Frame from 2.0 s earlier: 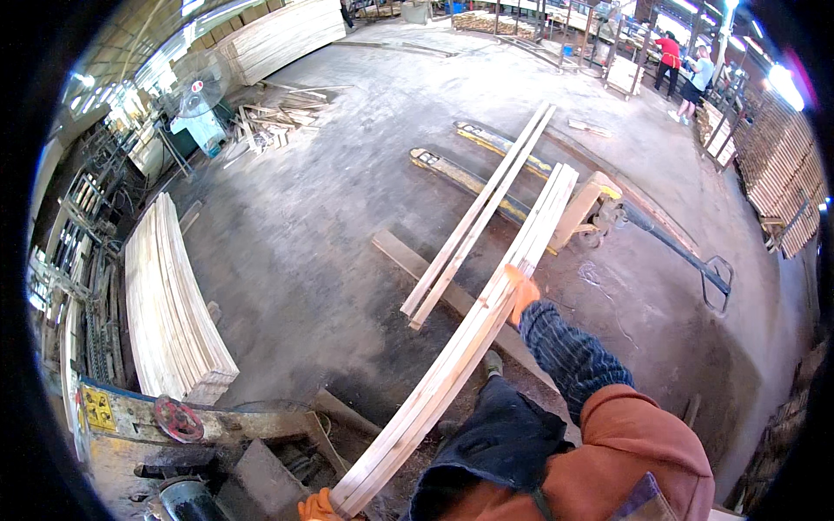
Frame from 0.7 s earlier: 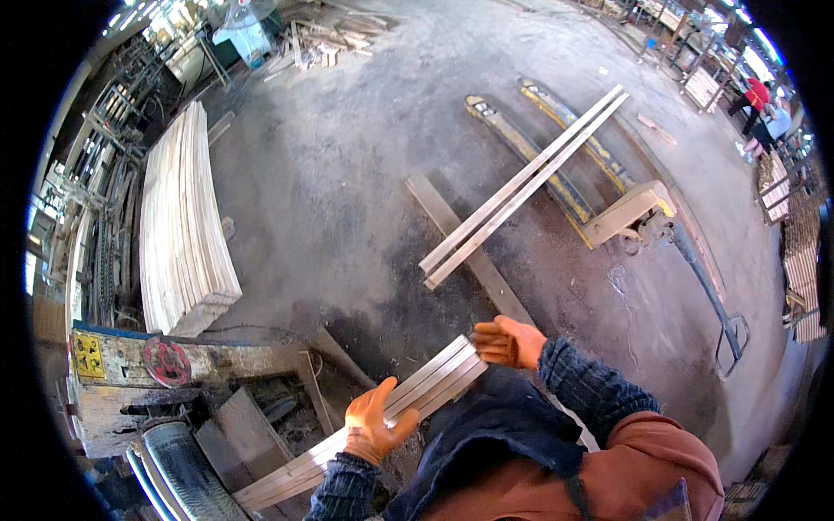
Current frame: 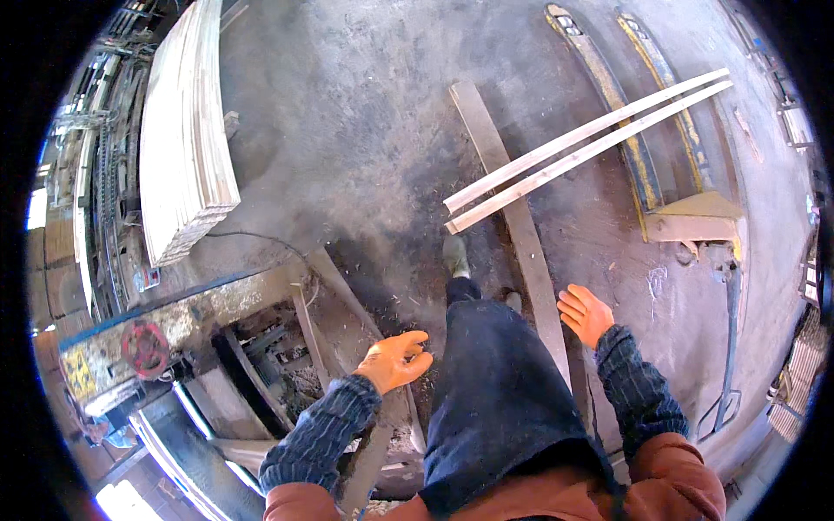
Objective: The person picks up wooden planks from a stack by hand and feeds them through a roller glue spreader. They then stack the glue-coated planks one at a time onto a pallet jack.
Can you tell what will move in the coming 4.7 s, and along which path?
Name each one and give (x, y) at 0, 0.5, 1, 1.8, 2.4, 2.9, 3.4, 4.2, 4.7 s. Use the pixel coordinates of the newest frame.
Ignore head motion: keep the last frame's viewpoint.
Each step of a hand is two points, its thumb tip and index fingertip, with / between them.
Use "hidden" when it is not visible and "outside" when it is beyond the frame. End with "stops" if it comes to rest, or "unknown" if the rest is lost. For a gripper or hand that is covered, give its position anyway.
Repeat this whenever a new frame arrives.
bundle of long narrow wooden planks: (586, 143) (556, 147) (552, 186) (592, 178) (647, 161) (505, 378) (456, 349) (430, 375) (417, 407)
left hand: (427, 360)/(422, 338) (464, 223)/(457, 204) (485, 214)/(475, 212) (560, 188)/(548, 186) (460, 322)/(446, 256) (369, 502)/(340, 478) (380, 456)/(347, 447) (324, 458)/(297, 423) (366, 448)/(344, 412)
right hand: (584, 291)/(568, 287) (536, 240)/(530, 236) (520, 208)/(518, 214) (533, 220)/(521, 219) (587, 259)/(551, 250) (632, 265)/(583, 246) (675, 280)/(629, 247) (558, 364)/(509, 341) (453, 456)/(424, 447)

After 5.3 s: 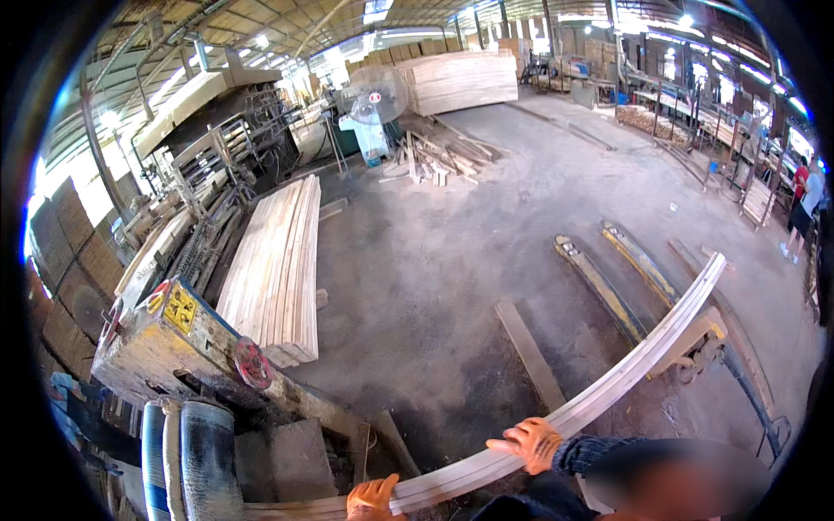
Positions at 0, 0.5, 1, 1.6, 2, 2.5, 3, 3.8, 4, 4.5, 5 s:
bundle of long narrow wooden planks: (493, 464) (476, 465) (443, 481) (425, 494) (407, 487) (438, 481) (333, 511) hidden hidden hidden hidden
left hand: (408, 513)/(395, 476) (424, 506)/(407, 474) (493, 480)/(475, 443) (393, 520)/(378, 485) (512, 468)/(499, 426) (419, 517)/(409, 475) (397, 515)/(381, 482) (520, 383)/(503, 379) (595, 317)/(587, 314) (520, 334)/(515, 334) (519, 189)/(520, 201)
right hand: (521, 457)/(488, 439) (519, 465)/(484, 437) (547, 440)/(513, 419) (591, 422)/(575, 392) (518, 453)/(501, 419) (626, 438)/(637, 408) (655, 453)/(663, 441) (659, 433)/(659, 426) (678, 418)/(676, 412) (621, 236)/(623, 234) (634, 232)/(636, 234)

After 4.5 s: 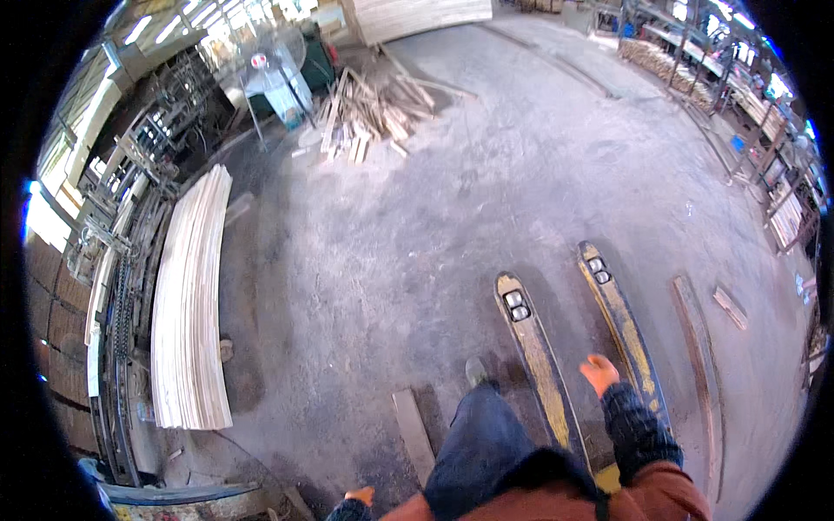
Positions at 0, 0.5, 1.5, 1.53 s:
left hand: (380, 504)/(379, 496) (420, 236)/(426, 248) (420, 100)/(412, 110) (422, 104)/(414, 114)
right hand: (582, 373)/(589, 360) (616, 329)/(619, 329) (533, 118)/(532, 118) (530, 115)/(530, 116)

